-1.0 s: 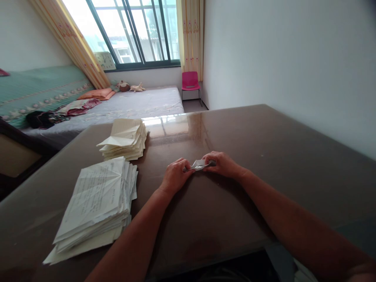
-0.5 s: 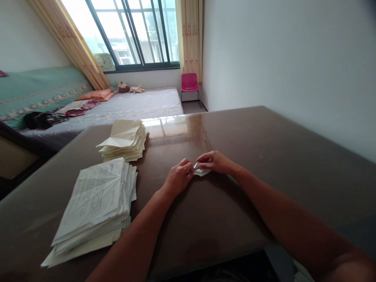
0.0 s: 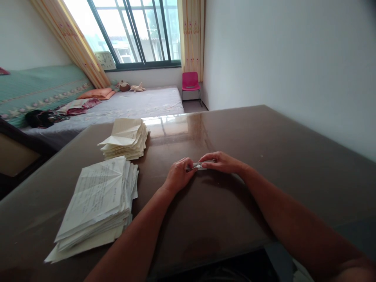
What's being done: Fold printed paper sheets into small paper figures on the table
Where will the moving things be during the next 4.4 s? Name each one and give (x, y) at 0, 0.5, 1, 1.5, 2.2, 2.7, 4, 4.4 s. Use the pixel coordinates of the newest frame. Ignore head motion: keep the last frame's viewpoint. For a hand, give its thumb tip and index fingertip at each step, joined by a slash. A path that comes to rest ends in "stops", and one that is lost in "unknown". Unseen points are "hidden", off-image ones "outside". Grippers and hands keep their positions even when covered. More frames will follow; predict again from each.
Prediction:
small folded paper boat: (199, 166) (200, 161) (199, 161) (199, 158) (196, 160) (198, 160) (200, 168) (199, 169)
left hand: (196, 169)/(191, 170) (200, 166)/(193, 157) (200, 165)/(199, 164) (196, 161)/(194, 161) (193, 159)/(192, 160) (195, 165)/(194, 162) (197, 172)/(199, 174) (193, 172)/(198, 171)

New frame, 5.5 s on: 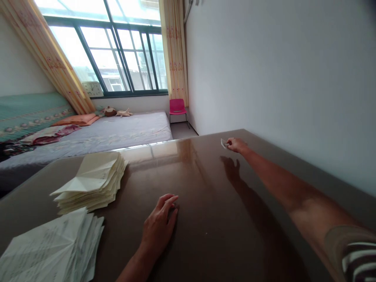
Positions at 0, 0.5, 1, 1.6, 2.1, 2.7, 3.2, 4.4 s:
small folded paper boat: (224, 144) (223, 138) (224, 139) (224, 139) (224, 139) (225, 139) hidden (342, 188)
left hand: (175, 210)/(178, 200) (174, 211)/(179, 205) (173, 210)/(179, 206) (176, 209)/(181, 206) (177, 212)/(183, 210) (176, 210)/(181, 210) (175, 209)/(179, 208) (178, 208)/(181, 204)
right hand: (227, 146)/(227, 146) (223, 139)/(225, 139) unknown

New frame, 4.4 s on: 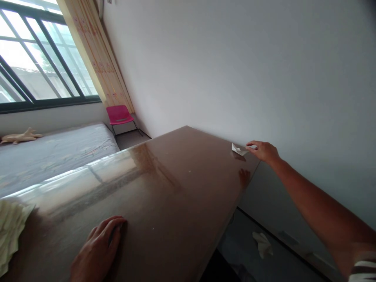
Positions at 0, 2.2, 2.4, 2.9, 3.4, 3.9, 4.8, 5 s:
printed white paper sheet: hidden (51, 243) (136, 194) (143, 211) stops
left hand: (120, 227)/(125, 221) (116, 235)/(124, 228) (111, 232)/(109, 224) (142, 257)/(140, 222) (128, 234)/(134, 230) (121, 227)/(128, 215) (123, 229)/(126, 222) (127, 230)/(135, 215)
right hand: (245, 149)/(247, 146) (49, 249)/(42, 247) (145, 200)/(144, 202) (154, 212)/(157, 210) (150, 206)/(153, 209) (146, 199)/(151, 197) (143, 199)/(145, 197) (143, 199)/(145, 196)

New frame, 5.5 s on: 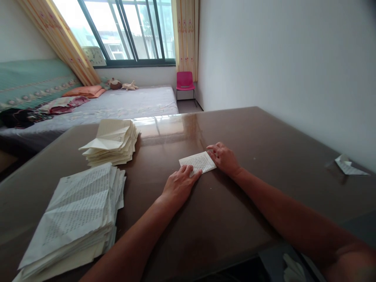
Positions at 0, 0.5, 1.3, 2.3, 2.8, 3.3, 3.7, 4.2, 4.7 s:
printed white paper sheet: (197, 163) (195, 164) (195, 165) (196, 163) (196, 169) (193, 169) (195, 169) (196, 170) (195, 165)
left hand: (193, 180)/(202, 171) (194, 182)/(199, 173) (191, 181)/(192, 181) (187, 174)/(188, 174) (187, 180)/(194, 179) (194, 188)/(192, 183) (193, 186)/(194, 183) (193, 186)/(195, 182) (188, 175)/(189, 164)
right hand: (208, 152)/(207, 149) (204, 194)/(201, 171) (212, 171)/(212, 174) (207, 171)/(206, 171) (203, 183)/(203, 185) (201, 179)/(199, 180) (208, 183)/(202, 183) (207, 179)/(204, 178) (201, 162)/(206, 167)

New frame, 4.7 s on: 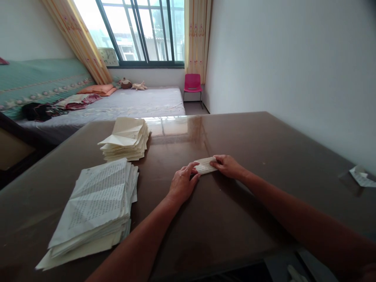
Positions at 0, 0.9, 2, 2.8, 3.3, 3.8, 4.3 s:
left hand: (199, 175)/(200, 164) (200, 177)/(203, 172) (198, 171)/(199, 164) (202, 175)/(202, 176) (203, 184)/(206, 176) stops
right hand: (211, 163)/(216, 168) (208, 162)/(213, 165) (208, 163)/(208, 159) (208, 164)/(208, 154) stops

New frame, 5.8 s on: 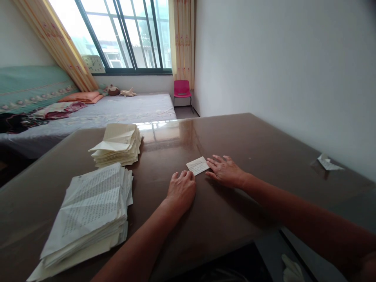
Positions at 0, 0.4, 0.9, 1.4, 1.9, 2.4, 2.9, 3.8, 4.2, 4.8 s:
left hand: (196, 183)/(194, 181) (195, 178)/(194, 181) (186, 169)/(185, 172) (189, 167)/(189, 161) (197, 173)/(205, 168) (194, 175)/(200, 172) (194, 177)/(199, 174) (196, 178)/(201, 170) stops
right hand: (207, 172)/(205, 163) (196, 172)/(190, 161) (198, 161)/(194, 160) (199, 163)/(197, 165) (207, 166)/(206, 167) (211, 169)/(205, 168) (204, 163)/(207, 165) (203, 163)/(208, 165) (203, 163)/(207, 165) (209, 162)/(214, 160)

